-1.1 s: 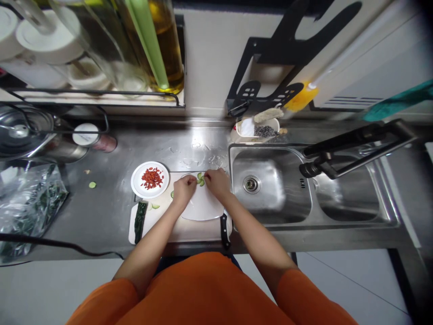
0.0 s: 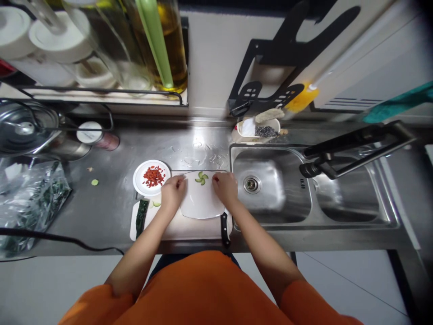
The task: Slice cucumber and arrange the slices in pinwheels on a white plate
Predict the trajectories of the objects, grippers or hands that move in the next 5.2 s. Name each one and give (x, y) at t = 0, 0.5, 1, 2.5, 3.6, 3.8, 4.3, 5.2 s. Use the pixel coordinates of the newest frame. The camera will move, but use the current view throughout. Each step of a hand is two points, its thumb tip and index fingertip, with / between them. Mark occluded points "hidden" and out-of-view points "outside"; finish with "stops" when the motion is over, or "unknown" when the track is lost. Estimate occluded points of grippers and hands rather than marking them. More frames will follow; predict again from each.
thin cucumber slice: hidden (175, 193) (175, 193) (194, 201) (206, 203) (212, 198) (216, 193) (219, 192)
left hand: (183, 181)/(184, 179) (173, 197)/(173, 191) (173, 195)/(174, 189) (194, 202)/(192, 201) (204, 203)/(203, 198) (209, 199)/(209, 197) (214, 194)/(215, 193) (213, 197)/(215, 195)
right hand: (215, 179)/(213, 180) (207, 203)/(205, 204) (206, 207)/(204, 208) (199, 201)/(198, 198) (212, 202)/(211, 203) (219, 196)/(217, 196) (223, 189)/(221, 190) (226, 192)/(225, 192)

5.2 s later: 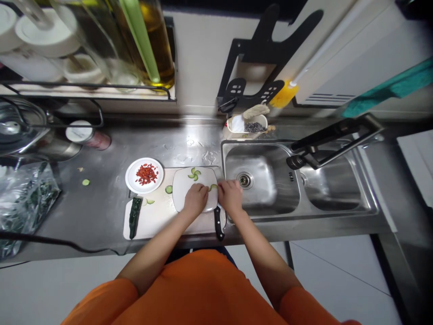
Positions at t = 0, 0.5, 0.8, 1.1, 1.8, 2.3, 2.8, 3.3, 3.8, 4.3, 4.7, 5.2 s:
thin cucumber slice: hidden hidden hidden hidden (169, 189) (168, 189) (177, 197) (199, 201) (207, 200) (210, 190) stops
left hand: (207, 191)/(209, 190) (207, 196)/(211, 192) (207, 196)/(210, 191) (207, 196)/(210, 191) (163, 194)/(162, 188) (167, 191)/(167, 186) (177, 197)/(175, 198) (198, 195)/(199, 200) (207, 197)/(206, 194) (206, 187)/(208, 185) (206, 185)/(209, 183) (206, 183)/(210, 182)
right hand: (218, 186)/(218, 186) (216, 198)/(215, 187) (217, 197)/(215, 185) (217, 196)/(214, 186) (205, 204)/(204, 201) (201, 208)/(199, 206) (195, 201)/(191, 198) (204, 201)/(201, 201) (213, 201)/(210, 201) (216, 192)/(213, 194) stops

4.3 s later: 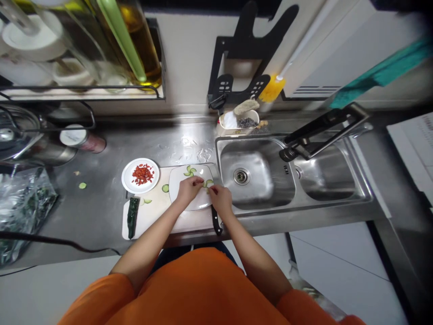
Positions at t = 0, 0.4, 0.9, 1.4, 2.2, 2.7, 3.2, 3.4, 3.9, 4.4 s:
left hand: (202, 184)/(203, 182) (202, 181)/(205, 179) (202, 180)/(206, 178) (202, 179)/(206, 178) (203, 179)/(206, 177) (203, 179)/(206, 178) (202, 179)/(205, 177) (187, 180)/(190, 177) (163, 191)/(162, 185) (163, 190)/(163, 187)
right hand: (212, 188)/(209, 190) (212, 187)/(211, 189) (212, 187)/(210, 189) (212, 186)/(211, 188) (212, 185)/(212, 187) (210, 189)/(210, 189) (211, 189)/(210, 190) (211, 193)/(210, 194) (196, 206)/(196, 207) (194, 207)/(194, 208)

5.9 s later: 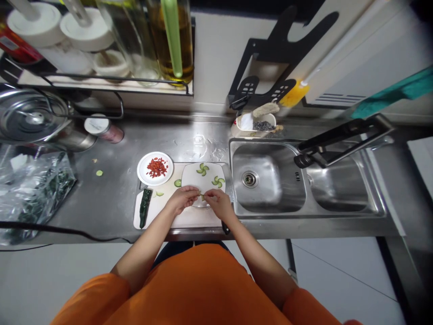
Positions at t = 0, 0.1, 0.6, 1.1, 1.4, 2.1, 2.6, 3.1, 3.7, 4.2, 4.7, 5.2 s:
left hand: (201, 191)/(198, 190) (201, 192)/(198, 190) (199, 195)/(203, 195) (200, 195)/(203, 193) (200, 195)/(201, 194) (199, 195)/(201, 195) (199, 194)/(201, 195) (199, 194)/(201, 194) (173, 187)/(173, 181) (177, 186)/(178, 179) (173, 187)/(174, 184) (171, 186)/(171, 183)
right hand: (206, 196)/(204, 197) (206, 197)/(204, 199) (208, 201)/(205, 205) (207, 200)/(206, 200) (204, 209)/(201, 203) (204, 209)/(199, 201) (205, 210)/(202, 203) (205, 211)/(202, 204) (212, 208)/(208, 203) (212, 209)/(208, 205) (210, 207)/(207, 203) (210, 206)/(207, 202)

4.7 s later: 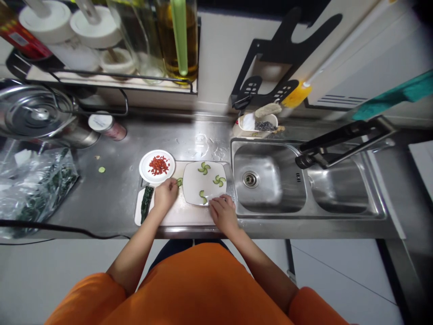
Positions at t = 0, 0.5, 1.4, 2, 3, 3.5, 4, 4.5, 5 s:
thin cucumber slice: (178, 182) (176, 181) (188, 191) (188, 189) (200, 190) (203, 193) stops
thin cucumber slice: hidden (176, 181) (188, 192) (188, 189) (184, 185) stops
left hand: (175, 184)/(176, 182) (173, 183)/(172, 181) (187, 193)/(187, 186) (186, 189)/(185, 184) (198, 187)/(200, 192) (200, 194)/(200, 189) (198, 198)/(200, 195) stops
right hand: (211, 206)/(208, 202) (211, 204)/(209, 200) (190, 189)/(191, 191) (193, 185)/(193, 187) (204, 187)/(203, 188) (207, 190)/(206, 191) (207, 193)/(205, 193) stops

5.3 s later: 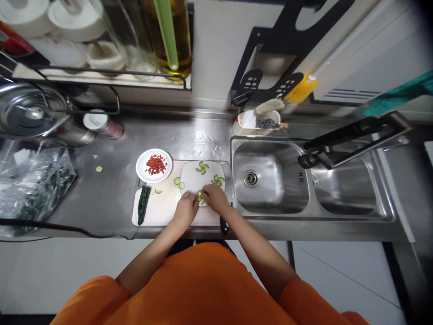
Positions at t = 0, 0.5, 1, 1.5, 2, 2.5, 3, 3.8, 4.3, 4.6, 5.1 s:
thin cucumber slice: (181, 185) (181, 185) (181, 185) (181, 185) (185, 183) (184, 182) (184, 182) (187, 182) (190, 180) stops
left hand: (196, 200)/(199, 200) (197, 200)/(199, 201) (184, 193)/(185, 189) (178, 184)/(178, 186) (184, 184)/(184, 184) (185, 183)/(183, 181) (184, 182)/(183, 180) (183, 185)/(187, 182) (185, 189)/(188, 181) (186, 191)/(188, 182) (188, 194)/(187, 183)
right hand: (203, 192)/(203, 195) (204, 192)/(204, 195) (212, 193)/(210, 196) (198, 188)/(196, 190) (189, 183)/(187, 182) (187, 182)/(187, 180) (187, 181)/(187, 180) (192, 181)/(190, 180) (197, 174)/(196, 176) (194, 188)/(191, 185) (196, 190)/(191, 182)

